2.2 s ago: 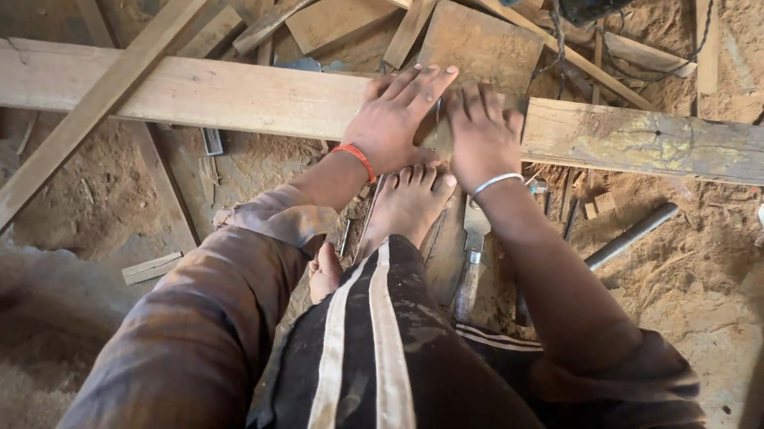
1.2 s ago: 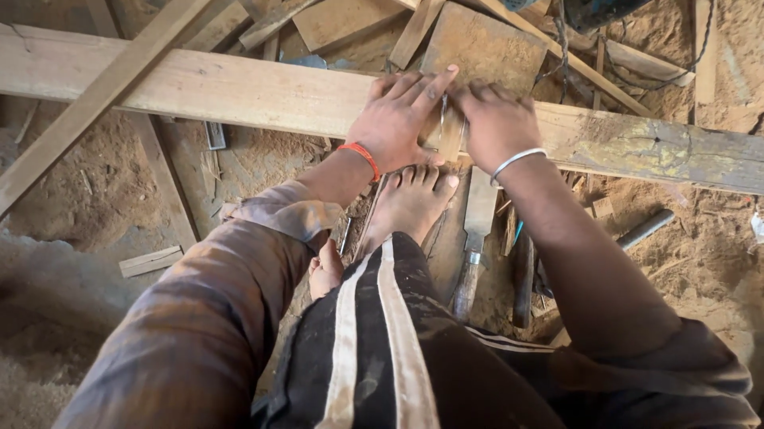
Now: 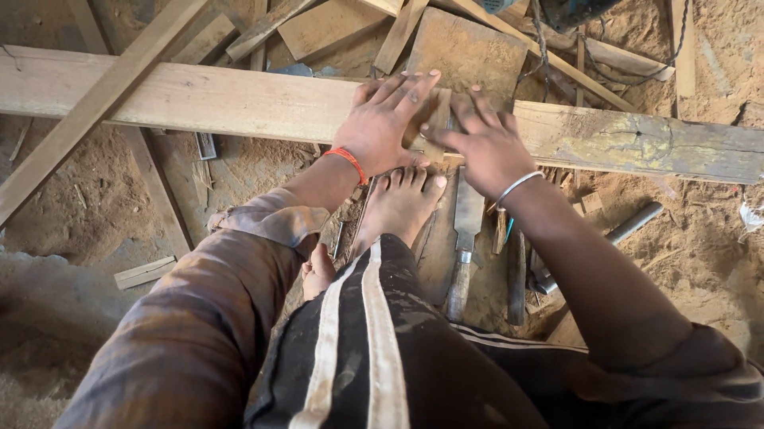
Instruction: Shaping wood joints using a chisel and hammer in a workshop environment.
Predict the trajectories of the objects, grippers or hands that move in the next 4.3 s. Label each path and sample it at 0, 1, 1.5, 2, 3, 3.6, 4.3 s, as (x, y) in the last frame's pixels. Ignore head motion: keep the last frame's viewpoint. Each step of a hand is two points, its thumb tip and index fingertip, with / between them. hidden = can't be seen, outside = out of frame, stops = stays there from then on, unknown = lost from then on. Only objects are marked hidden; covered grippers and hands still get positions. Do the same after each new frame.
left hand: (421, 167)/(434, 70) (429, 164)/(446, 75) (428, 162)/(442, 75) (421, 164)/(437, 77) (422, 164)/(445, 78) (432, 167)/(445, 81) (429, 171)/(445, 89)
right hand: (477, 157)/(427, 135) (476, 143)/(463, 91) (460, 137)/(464, 90) (453, 146)/(459, 101) (449, 136)/(455, 100) (453, 160)/(452, 136) (436, 130)/(461, 88)

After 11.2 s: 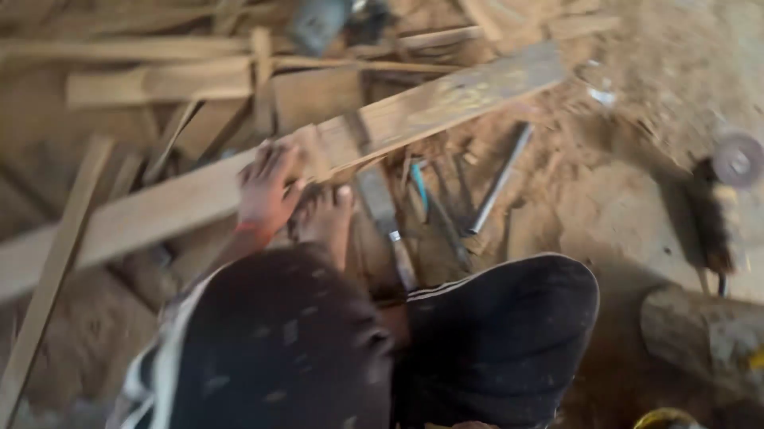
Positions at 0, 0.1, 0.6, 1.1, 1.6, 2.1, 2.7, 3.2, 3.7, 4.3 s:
wooden-handled hammer: (445, 223) (445, 223) (445, 223) (445, 223) (445, 223) (445, 223) (445, 223) (435, 236) (382, 200) (352, 209)
small metal nail: hidden hidden hidden hidden (379, 219) (375, 232) (293, 178) (301, 180) (298, 181) (295, 184)
left hand: (302, 183)/(290, 146) (300, 185)/(288, 148) (286, 189)/(278, 156) (373, 205)/(376, 196) (372, 225)/(377, 220) (372, 242)/(369, 233) (304, 179)/(298, 176) (306, 181)/(302, 175) (306, 185)/(303, 181) (299, 187)/(297, 178)
right hand: (416, 233)/(409, 220) (342, 193)/(322, 190) (371, 206)/(352, 200) (465, 205)/(462, 199) (385, 221)/(384, 215) (382, 232)/(383, 216) (431, 231)/(437, 210) (428, 226)/(424, 231) (381, 258)/(386, 225) (368, 258)/(367, 244)

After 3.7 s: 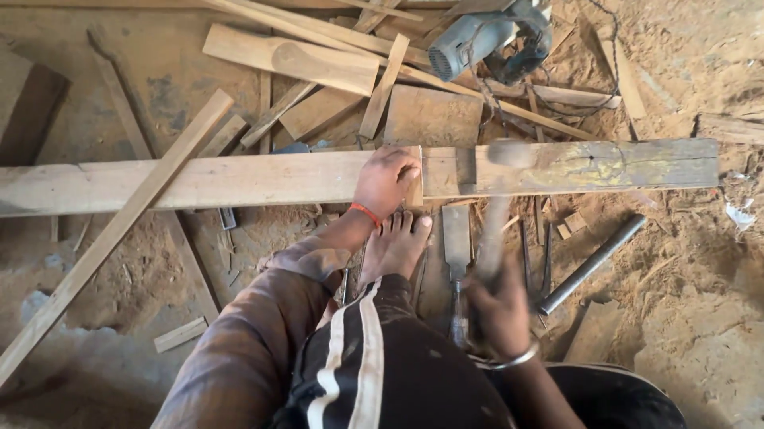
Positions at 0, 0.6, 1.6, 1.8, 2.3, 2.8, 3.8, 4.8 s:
wooden-handled hammer: (493, 226) (452, 220) (450, 221) (464, 217) (444, 219) (454, 221) stops
left hand: (416, 176)/(415, 172) (406, 174)/(409, 166) (405, 175)/(406, 167) (406, 186)/(409, 167) (404, 215)/(405, 170) (404, 217)/(405, 171) (404, 218)/(407, 172) (405, 217)/(400, 161)
right hand: (468, 284)/(485, 252) (449, 275)/(452, 261) (445, 270)/(454, 262) (451, 269)/(457, 263) (437, 267)/(449, 253) (441, 270)/(455, 262) (440, 270)/(455, 263) (442, 272)/(458, 257)

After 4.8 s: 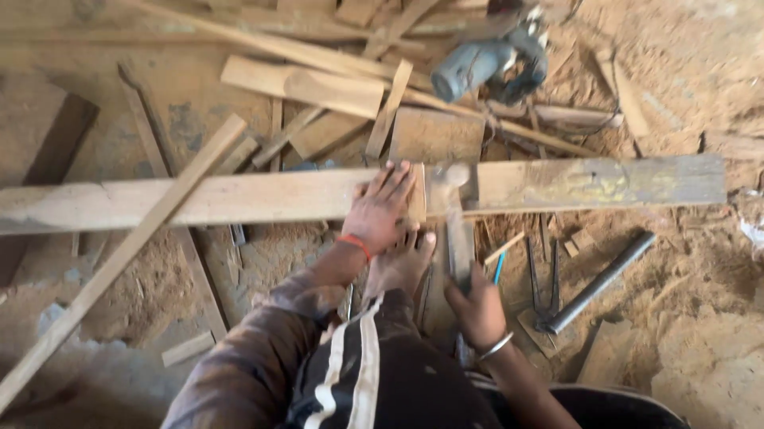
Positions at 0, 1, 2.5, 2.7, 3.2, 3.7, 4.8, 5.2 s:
wooden-handled hammer: (457, 234) (453, 240) (465, 246) (439, 245) (445, 241) (461, 238) (532, 241) (580, 255)
long notched wooden plank: (340, 195) (340, 195) (340, 195) (340, 195) (340, 195) (340, 195) (340, 195) (382, 203)
left hand: (413, 230)/(409, 177) (412, 234)/(409, 177) (417, 232)/(407, 167) (417, 233)/(406, 167) (416, 236)/(402, 168) (415, 233)/(398, 166) (415, 233)/(433, 168) (418, 234)/(455, 183)
right hand: (447, 287)/(464, 273) (444, 288)/(456, 277) (443, 285)/(453, 279) (436, 290)/(441, 283) (437, 287)/(445, 278) (443, 278)/(457, 273) (507, 274)/(502, 276) (547, 282)/(546, 283)

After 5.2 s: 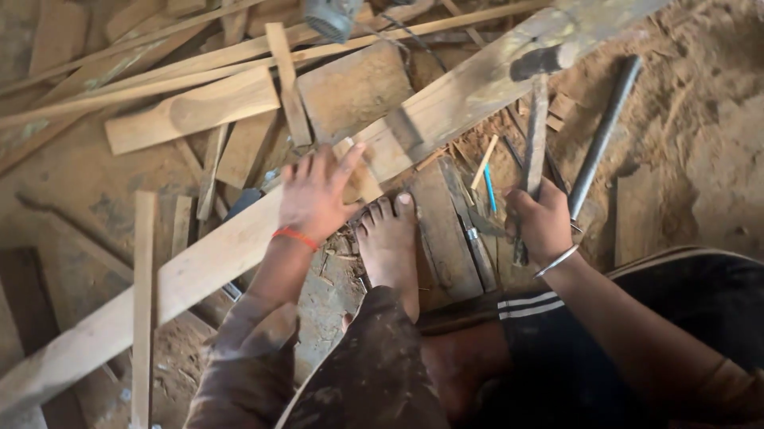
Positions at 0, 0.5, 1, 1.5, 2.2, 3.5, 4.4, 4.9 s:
wooden-handled hammer: (536, 141) (589, 156) (535, 159) (463, 181) stops
long notched wooden plank: (281, 220) (242, 255) (168, 277) (168, 277) (173, 264) (239, 245) stops
small wooden strip: (361, 174) (320, 210) (287, 217) stops
long narrow wooden slat: (143, 328) (143, 328) (67, 415) (112, 352) (140, 319) stops
left hand: (360, 209)/(360, 143) (317, 233)/(301, 170) (94, 305)/(45, 291) (146, 266)/(125, 261) (182, 240)/(167, 239) (207, 219)/(205, 229) (203, 199)/(191, 197) (392, 230)/(378, 217)
right hand: (510, 190)/(510, 191) (556, 182)/(551, 184) (510, 189)/(511, 194) (435, 235)/(445, 238) (386, 73)/(382, 73) (442, 242)/(439, 241) (473, 217)/(470, 214) (458, 219)/(454, 218)

